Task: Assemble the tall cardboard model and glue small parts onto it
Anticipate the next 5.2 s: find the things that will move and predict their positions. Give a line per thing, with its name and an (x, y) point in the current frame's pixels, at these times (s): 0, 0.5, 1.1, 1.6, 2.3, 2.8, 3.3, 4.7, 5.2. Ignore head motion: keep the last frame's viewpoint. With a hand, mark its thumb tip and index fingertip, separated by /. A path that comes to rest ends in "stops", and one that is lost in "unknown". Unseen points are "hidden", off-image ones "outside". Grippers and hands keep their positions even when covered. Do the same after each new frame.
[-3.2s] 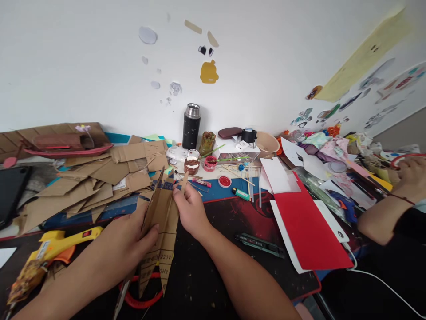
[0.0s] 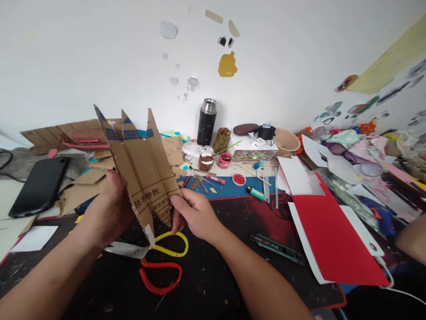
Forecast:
brown cardboard cutout with pointed ends: (142, 172) (141, 180) (140, 180) (134, 180) (115, 178) (97, 172) (153, 214) (161, 208) (161, 207)
left hand: (111, 164)/(161, 167) (135, 182)/(168, 178) (146, 181)/(164, 179) (138, 173)/(158, 179) (107, 164)/(142, 168) (113, 170)/(131, 159) unknown
right hand: (167, 195)/(174, 209) (156, 207)/(164, 218) (158, 209)/(164, 220) (159, 208)/(166, 222) (162, 199)/(164, 212) (152, 210)/(150, 205) (197, 173)/(166, 194) (166, 206)/(162, 206) (166, 205)/(163, 206)

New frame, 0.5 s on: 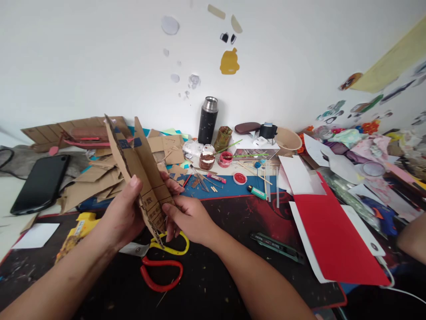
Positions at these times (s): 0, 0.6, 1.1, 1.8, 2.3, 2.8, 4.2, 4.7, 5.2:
brown cardboard cutout with pointed ends: (142, 178) (141, 178) (136, 178) (116, 176) (99, 170) (154, 212) (162, 206) stops
left hand: (137, 180)/(170, 177) (148, 179)/(166, 178) (139, 171)/(159, 178) (108, 161)/(143, 167) (115, 168)/(132, 157) unknown
right hand: (157, 206)/(165, 217) (159, 208)/(165, 219) (160, 207)/(167, 220) (163, 198)/(165, 211) (153, 208)/(151, 204) (199, 172)/(167, 193) (167, 204)/(163, 204) stops

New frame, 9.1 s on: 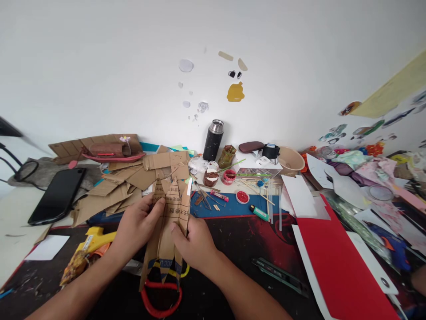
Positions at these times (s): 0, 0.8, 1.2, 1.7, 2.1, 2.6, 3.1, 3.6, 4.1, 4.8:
left hand: (167, 198)/(168, 204) (171, 198)/(170, 208) (173, 198)/(172, 205) (174, 200)/(176, 201) unknown
right hand: (170, 225)/(167, 223) (176, 219)/(172, 217) (174, 220)/(170, 215) (175, 220)/(170, 213) (175, 220)/(170, 212) (172, 222)/(168, 218) (170, 223)/(168, 224) (169, 225)/(167, 230) (166, 228)/(165, 233) (163, 232)/(168, 242)

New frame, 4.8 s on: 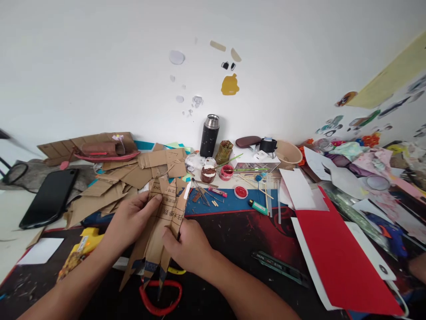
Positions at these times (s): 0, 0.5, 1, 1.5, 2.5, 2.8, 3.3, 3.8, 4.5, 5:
brown cardboard cutout with pointed ends: (158, 231) (157, 234) (158, 234) (161, 228) (161, 236) (169, 236) (168, 241) (164, 248) (163, 244) (158, 250)
left hand: (164, 198)/(157, 213) (165, 194)/(155, 210) (165, 193)/(160, 204) (165, 197)/(160, 208) (169, 202)/(168, 198) (179, 208)/(178, 202) (181, 211)/(184, 200) (176, 209)/(178, 203) (178, 213)/(181, 203) (175, 211)/(179, 205)
right hand: (160, 232)/(165, 242) (158, 234)/(161, 240) (162, 228)/(160, 234) (164, 225)/(163, 232) (168, 215)/(164, 208) (176, 208)/(171, 209) (185, 200)/(187, 214) (176, 208)/(177, 216) (178, 204)/(179, 213) (187, 199)/(179, 213)

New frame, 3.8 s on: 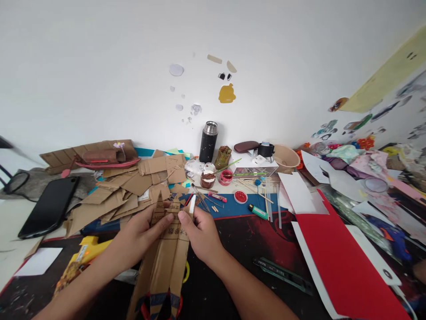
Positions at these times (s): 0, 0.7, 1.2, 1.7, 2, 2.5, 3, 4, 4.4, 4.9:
brown cardboard cutout with pointed ends: (165, 254) (164, 250) (159, 256) (164, 256) (161, 254) (164, 254) (164, 258) (169, 261) stops
left hand: (178, 214)/(179, 208) (180, 218)/(182, 208) (176, 216)/(180, 210) (180, 220)/(181, 212) (181, 223)/(181, 213) (180, 215)/(179, 205) (181, 214)/(179, 210) (182, 216)/(179, 212) (183, 214)/(180, 210) (184, 219)/(180, 212)
right hand: (178, 212)/(178, 221) (180, 209)/(180, 218) (188, 203)/(180, 218) (187, 206)/(182, 219) (185, 209)/(182, 223) (179, 212)/(176, 215) (174, 217)/(173, 214) (176, 221)/(177, 218) (177, 219)/(176, 213) (177, 220)/(177, 217)

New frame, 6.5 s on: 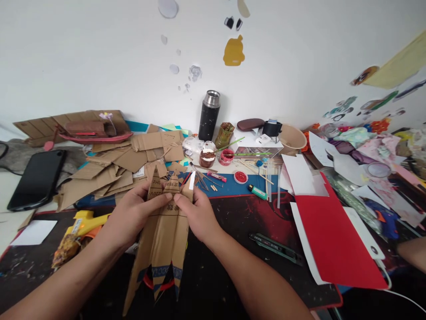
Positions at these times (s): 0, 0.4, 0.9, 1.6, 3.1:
brown cardboard cutout with pointed ends: (164, 235) (163, 236) (164, 238) (161, 239) (157, 243)
right hand: (172, 195)/(171, 189) (172, 195)/(175, 193) (173, 196)/(177, 196) (172, 191)/(178, 196) (168, 199)/(176, 201)

